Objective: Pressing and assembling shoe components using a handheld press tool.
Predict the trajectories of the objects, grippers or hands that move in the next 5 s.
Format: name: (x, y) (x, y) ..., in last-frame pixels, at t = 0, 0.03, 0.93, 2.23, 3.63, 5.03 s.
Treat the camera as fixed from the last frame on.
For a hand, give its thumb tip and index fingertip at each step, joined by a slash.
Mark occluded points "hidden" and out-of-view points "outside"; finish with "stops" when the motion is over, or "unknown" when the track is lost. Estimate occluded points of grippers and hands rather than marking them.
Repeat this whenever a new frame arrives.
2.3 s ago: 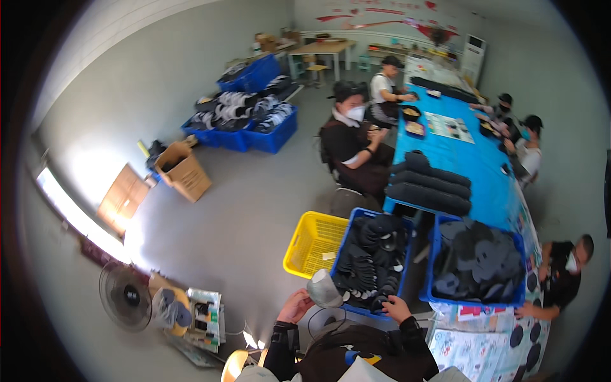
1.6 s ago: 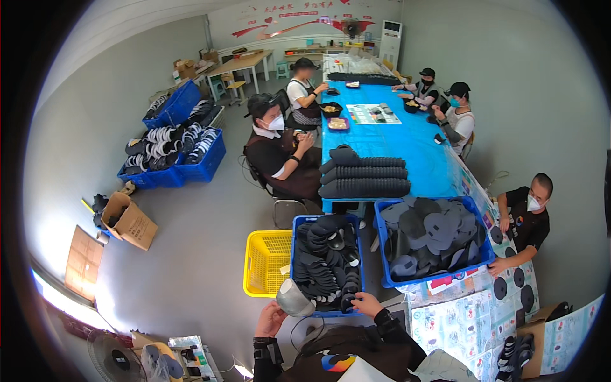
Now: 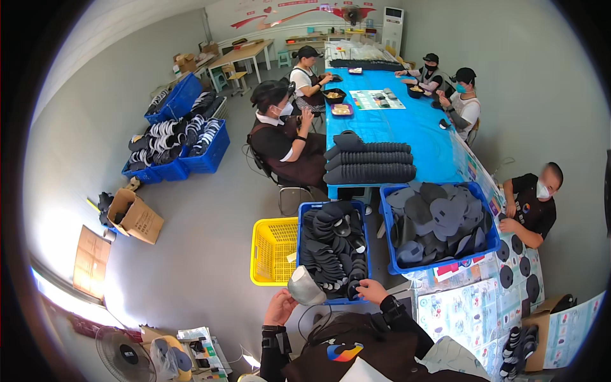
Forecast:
grey curved shoe heel piece: (305, 287) (306, 287) (297, 284) (269, 299) (270, 299) (305, 282)
left hand: (289, 292)/(288, 293) (289, 291)/(289, 293) (280, 289)/(281, 291) (255, 307)/(255, 308) (256, 307)/(257, 308) (289, 283)/(290, 283)
right hand: (356, 286)/(358, 282) (356, 285)/(358, 282) (353, 285)/(352, 282) (321, 293)/(325, 273) (336, 279)/(327, 259) (366, 268)/(378, 242)

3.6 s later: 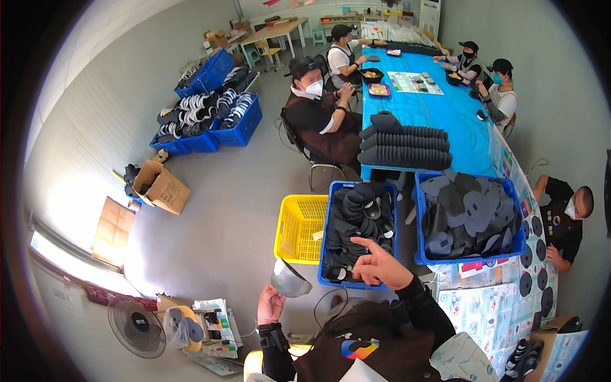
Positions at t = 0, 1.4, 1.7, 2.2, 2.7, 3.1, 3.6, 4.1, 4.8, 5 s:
grey curved shoe heel piece: (289, 280) (327, 265) (351, 263) (376, 263) (377, 256) (377, 242) (362, 230) (365, 236) (381, 234) (377, 234)
left hand: (273, 287)/(274, 287) (310, 265)/(311, 265) (338, 254)/(340, 255) (362, 255)/(364, 255) (361, 250)/(366, 248) (362, 235)/(364, 235) (349, 226)/(355, 220) (352, 234)/(355, 227) (365, 234)/(367, 234) (361, 236)/(363, 236)
right hand: (360, 266)/(352, 243) (393, 258)/(408, 231) (441, 277)/(492, 247) (459, 269)/(504, 237) (476, 251)/(487, 234) (495, 231)/(500, 225) (518, 186)/(521, 184) (514, 173)/(516, 172) (521, 171)/(521, 170) (525, 168)/(524, 163)

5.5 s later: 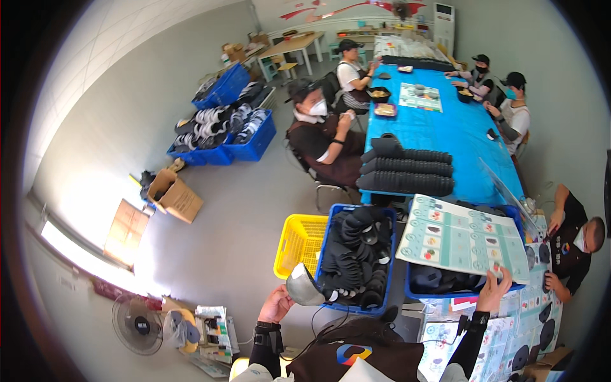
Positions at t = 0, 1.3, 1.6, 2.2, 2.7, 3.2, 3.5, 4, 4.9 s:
grey curved shoe heel piece: (305, 286) (262, 298) (270, 300) (275, 300) (279, 300) (293, 296) (311, 297) (377, 273) (508, 218)
printed sheet with fruit train pictures: (462, 239) (457, 244) (452, 245) (447, 250) (444, 253) (453, 256) (446, 248) (445, 248) (458, 263)
left hand: (286, 290)/(288, 291) (257, 303)/(257, 306) (261, 304)/(262, 305) (265, 305)/(266, 305) (264, 304)/(268, 301) (271, 298)/(276, 297) (286, 300)/(289, 300) (341, 273)/(340, 274) (447, 208)/(446, 210)
right hand: (491, 275)/(491, 271) (459, 282)/(464, 277) (460, 286)/(464, 281) (459, 288)/(460, 284) (453, 290)/(458, 284) (490, 266)/(494, 260) (485, 254)/(489, 246) (460, 316)/(459, 317) (465, 318)/(462, 317)

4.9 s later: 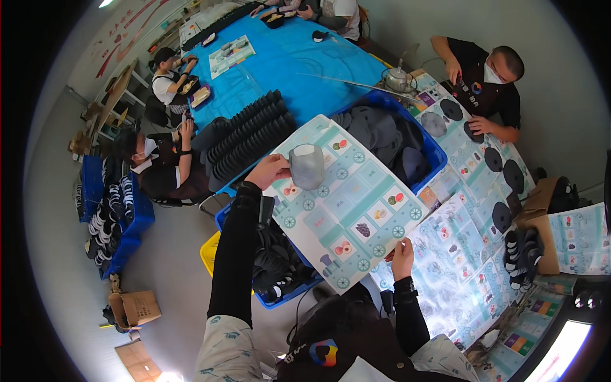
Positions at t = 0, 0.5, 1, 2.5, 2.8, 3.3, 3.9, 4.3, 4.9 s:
grey curved shoe heel piece: (306, 166) (322, 144) (317, 140) (315, 150) stops
printed sheet with fruit train pictures: (342, 200) (346, 203) (343, 199) (309, 227) stops
left hand: (287, 158)/(287, 160) (308, 133)/(304, 134) (309, 125)/(314, 125) (209, 361)/(220, 363) (205, 364)/(217, 367) (203, 362)/(216, 364) (205, 358)/(216, 361) (215, 363)/(228, 361) (253, 331)/(246, 323)
right hand: (399, 240)/(396, 239) (404, 245)/(400, 242) (396, 247)/(394, 246) (206, 372)/(200, 367) (198, 370)/(197, 370) (199, 365)/(198, 367) (204, 357)/(202, 357) (213, 359)/(215, 358) (233, 348)/(233, 350)

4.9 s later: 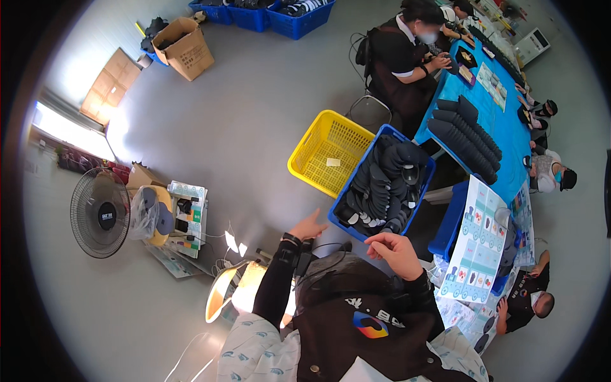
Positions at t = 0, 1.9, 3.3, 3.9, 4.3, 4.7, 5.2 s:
right hand: (376, 242)/(367, 241) (529, 291)/(550, 199) unknown

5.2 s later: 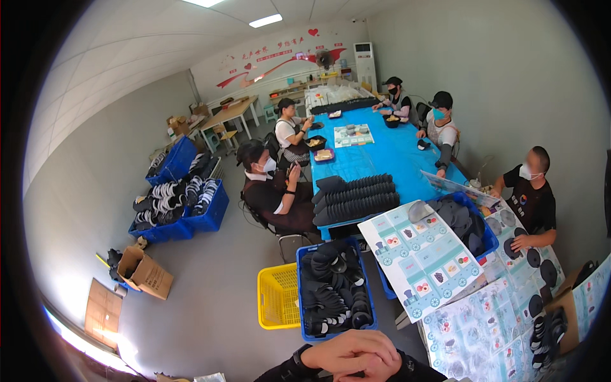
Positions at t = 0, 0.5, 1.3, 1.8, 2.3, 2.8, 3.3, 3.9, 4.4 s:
left hand: (376, 361)/(387, 360) (360, 367)/(368, 370) (327, 321)/(337, 319) (319, 322)/(328, 319) (326, 328)/(333, 326) (337, 333)/(344, 332) (383, 328)/(388, 331) (426, 330)/(426, 319) (446, 333)/(453, 319)
right hand: (346, 362)/(347, 354) (334, 362)/(338, 356) (332, 342)/(326, 344) (329, 342)/(324, 342) (337, 339)/(331, 339) (375, 335)/(369, 336) outside outside outside

